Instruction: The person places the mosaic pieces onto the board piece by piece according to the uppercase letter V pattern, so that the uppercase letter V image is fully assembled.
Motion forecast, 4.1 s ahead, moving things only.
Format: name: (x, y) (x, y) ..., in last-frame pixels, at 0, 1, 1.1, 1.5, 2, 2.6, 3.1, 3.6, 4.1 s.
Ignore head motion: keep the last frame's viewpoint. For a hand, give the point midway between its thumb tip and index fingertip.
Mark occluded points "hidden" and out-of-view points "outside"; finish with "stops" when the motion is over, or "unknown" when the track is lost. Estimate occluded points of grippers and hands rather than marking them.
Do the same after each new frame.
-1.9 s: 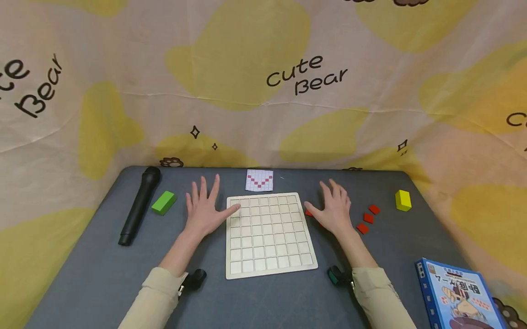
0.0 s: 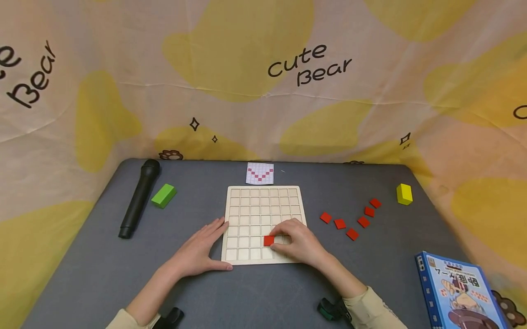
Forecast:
red square tile: (326, 218) (326, 218) (326, 218) (326, 218) (316, 217) (279, 222) (257, 229) stops
right hand: (268, 242) (306, 222) (314, 220) (325, 220) (315, 220) (278, 225) (255, 230) (252, 231) (284, 225)

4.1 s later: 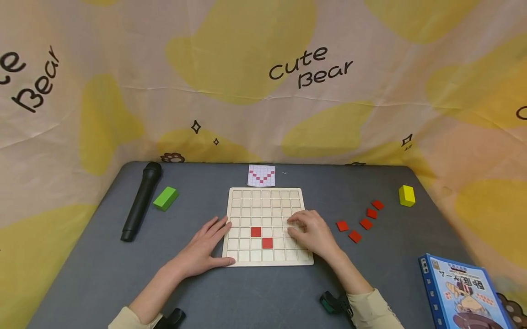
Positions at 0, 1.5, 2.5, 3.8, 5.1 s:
red square tile: (343, 226) (327, 222) (266, 220) (245, 223) (245, 223)
red square tile: (378, 205) (378, 205) (378, 205) (378, 205) (353, 203)
right hand: (286, 227) (327, 225) (264, 222) (272, 216) (351, 202)

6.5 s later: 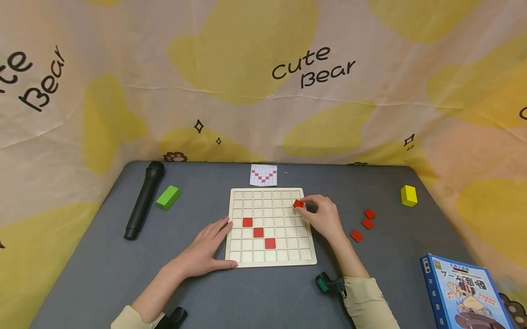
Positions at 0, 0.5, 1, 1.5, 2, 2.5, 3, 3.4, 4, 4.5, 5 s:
red square tile: (298, 204) (266, 211) (244, 214) (237, 212) stops
red square tile: (357, 236) (357, 236) (357, 236) (357, 236) (357, 236) (357, 236) (357, 236) (357, 236) (355, 233) (330, 226) (305, 227)
right hand: (296, 206) (263, 213) (241, 215) (235, 213) (236, 213) (261, 213) (311, 225) (347, 233) (349, 233) (325, 227) (299, 228)

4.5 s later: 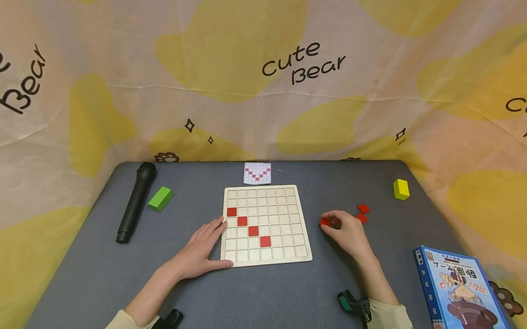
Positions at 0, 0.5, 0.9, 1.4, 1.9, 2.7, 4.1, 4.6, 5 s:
red square tile: (324, 222) (299, 224) (281, 229) (275, 229) stops
red square tile: (362, 218) (362, 218) (362, 218) (362, 218) (362, 218) (362, 218) (313, 213) (287, 217) (285, 218)
right hand: (320, 223) (294, 225) (275, 230) (269, 230) (288, 224) (351, 214) (307, 214) (281, 218) (278, 219)

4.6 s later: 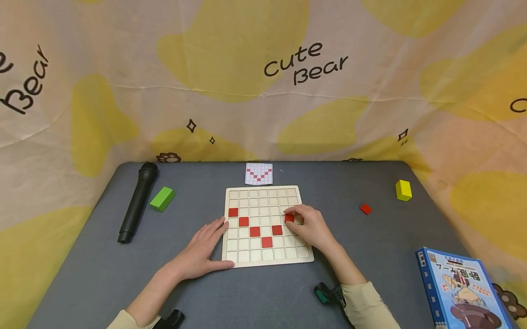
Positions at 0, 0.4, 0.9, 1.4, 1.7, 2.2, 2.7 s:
right hand: (283, 219) (279, 220) (297, 214) (339, 204) (357, 205) (361, 208) (355, 207)

